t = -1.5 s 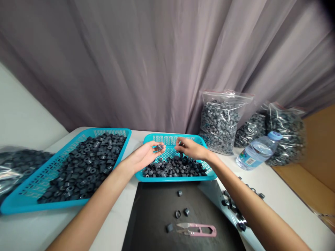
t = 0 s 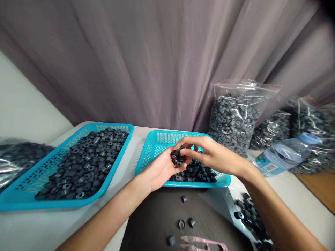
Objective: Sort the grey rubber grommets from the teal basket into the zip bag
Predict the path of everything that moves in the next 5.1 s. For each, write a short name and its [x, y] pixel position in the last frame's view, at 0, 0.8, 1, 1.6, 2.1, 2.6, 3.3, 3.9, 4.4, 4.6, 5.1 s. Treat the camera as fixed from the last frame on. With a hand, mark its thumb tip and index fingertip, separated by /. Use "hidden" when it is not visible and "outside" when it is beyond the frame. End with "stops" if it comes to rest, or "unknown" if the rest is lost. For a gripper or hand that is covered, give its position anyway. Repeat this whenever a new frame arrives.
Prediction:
left hand: [178, 148]/[184, 148] [177, 146]/[188, 150] [178, 146]/[187, 149] [179, 145]/[187, 149] [182, 144]/[192, 152] [181, 145]/[186, 152] [180, 147]/[188, 147] [178, 147]/[185, 146] [185, 147]/[194, 154] [184, 146]/[193, 154] [186, 148]/[196, 157]
right hand: [183, 151]/[173, 151] [184, 145]/[182, 152] [182, 148]/[181, 146] [182, 147]/[182, 153] [206, 156]/[195, 150] [195, 157]/[192, 156] [182, 151]/[181, 151] [185, 147]/[180, 150] [192, 161]/[189, 156] [188, 164]/[186, 160] [197, 146]/[194, 146]

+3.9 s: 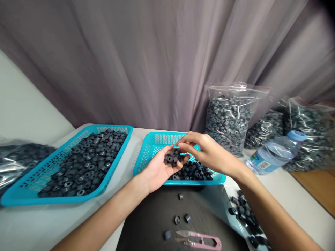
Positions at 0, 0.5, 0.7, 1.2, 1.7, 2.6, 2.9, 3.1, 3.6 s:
handful of grey rubber grommets: [174, 158] [177, 159] [175, 158] [177, 160] [175, 160] [170, 156] [167, 152] [169, 156] [170, 156]
left hand: [174, 147]/[180, 145] [180, 146]/[188, 153] [180, 145]/[187, 152] [181, 147]/[190, 156] [175, 150]/[177, 150] [174, 147]/[176, 149] [171, 144]/[172, 145] [172, 147]/[174, 147] [175, 146]/[178, 145]
right hand: [179, 145]/[175, 149] [188, 160]/[185, 156] [184, 164]/[182, 160] [191, 145]/[189, 146] [171, 164]/[169, 159] [190, 151]/[189, 152] [184, 147]/[181, 147] [178, 151]/[173, 153] [178, 147]/[176, 149]

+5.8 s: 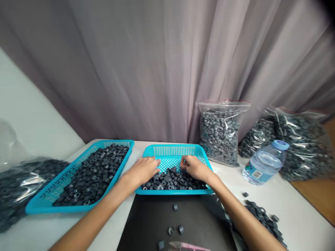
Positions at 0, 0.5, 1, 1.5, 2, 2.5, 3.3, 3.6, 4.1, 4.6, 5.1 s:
left hand: [159, 170]/[161, 168] [166, 164]/[169, 164] [173, 164]/[175, 167] [173, 161]/[176, 168] [174, 158]/[182, 166] [173, 160]/[179, 161] [173, 158]/[184, 163] [175, 158]/[186, 165] [174, 159]/[186, 166] [175, 159]/[186, 165] [173, 160]/[179, 159]
right hand: [178, 165]/[179, 164] [179, 167]/[177, 168] [177, 171]/[179, 172] [181, 167]/[185, 168] [176, 163]/[179, 166] [171, 164]/[171, 167] [186, 152]/[185, 155] [184, 172]/[181, 171] [191, 166]/[189, 166] [193, 171]/[190, 171] [170, 167]/[169, 163]

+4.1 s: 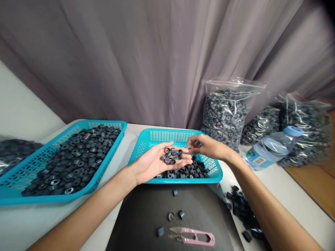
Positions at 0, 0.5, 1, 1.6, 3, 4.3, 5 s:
handful of grey rubber grommets: [172, 155] [171, 155] [171, 158] [170, 158] [169, 160] [170, 127] hidden
left hand: [173, 143]/[187, 151] [174, 143]/[186, 150] [171, 144]/[179, 144] [174, 148]/[180, 151] [171, 146]/[174, 146] [177, 119]/[180, 122] [253, 75]/[245, 79]
right hand: [189, 152]/[188, 152] [190, 158]/[187, 157] [169, 151]/[168, 147] [182, 138]/[183, 142] [161, 158]/[162, 154] [184, 157]/[184, 154] [185, 155]/[184, 152]

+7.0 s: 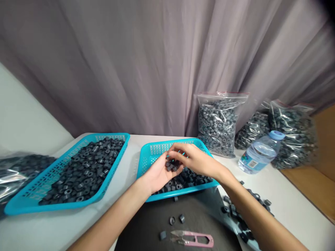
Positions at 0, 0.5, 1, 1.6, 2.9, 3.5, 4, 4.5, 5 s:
handful of grey rubber grommets: [173, 164] [171, 161] [173, 162] [172, 163] [174, 164] [176, 165] [178, 169] [176, 168] [174, 166]
left hand: [172, 151]/[177, 151] [172, 148]/[185, 153] [170, 144]/[188, 154] [175, 151]/[182, 152] [179, 159]/[186, 155] [179, 154]/[188, 154] [173, 147]/[186, 153] [173, 147]/[186, 155] [180, 159]/[183, 161]
right hand: [171, 153]/[169, 158] [179, 147]/[176, 147] [181, 159]/[178, 162] [173, 161]/[179, 164] [175, 162]/[180, 167] [176, 155]/[181, 156] [168, 160]/[171, 162] [170, 154]/[174, 158] [246, 187]/[243, 188]

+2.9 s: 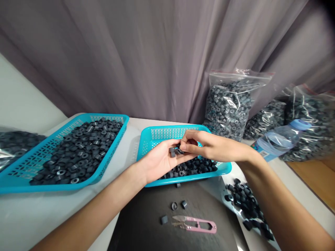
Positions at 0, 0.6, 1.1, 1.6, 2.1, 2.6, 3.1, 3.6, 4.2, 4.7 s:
left hand: [182, 145]/[191, 140] [182, 140]/[193, 140] [176, 131]/[190, 139] [176, 132]/[190, 140] [183, 144]/[187, 147] [191, 132]/[181, 140] [274, 32]/[266, 33] unknown
right hand: [179, 148]/[183, 153] [181, 140]/[185, 141] [170, 144]/[173, 148] [173, 139]/[177, 143] [252, 177]/[247, 178] [242, 170]/[246, 170] [237, 145]/[233, 147] [221, 142]/[219, 145] [186, 174]/[186, 148] [188, 161]/[186, 157]

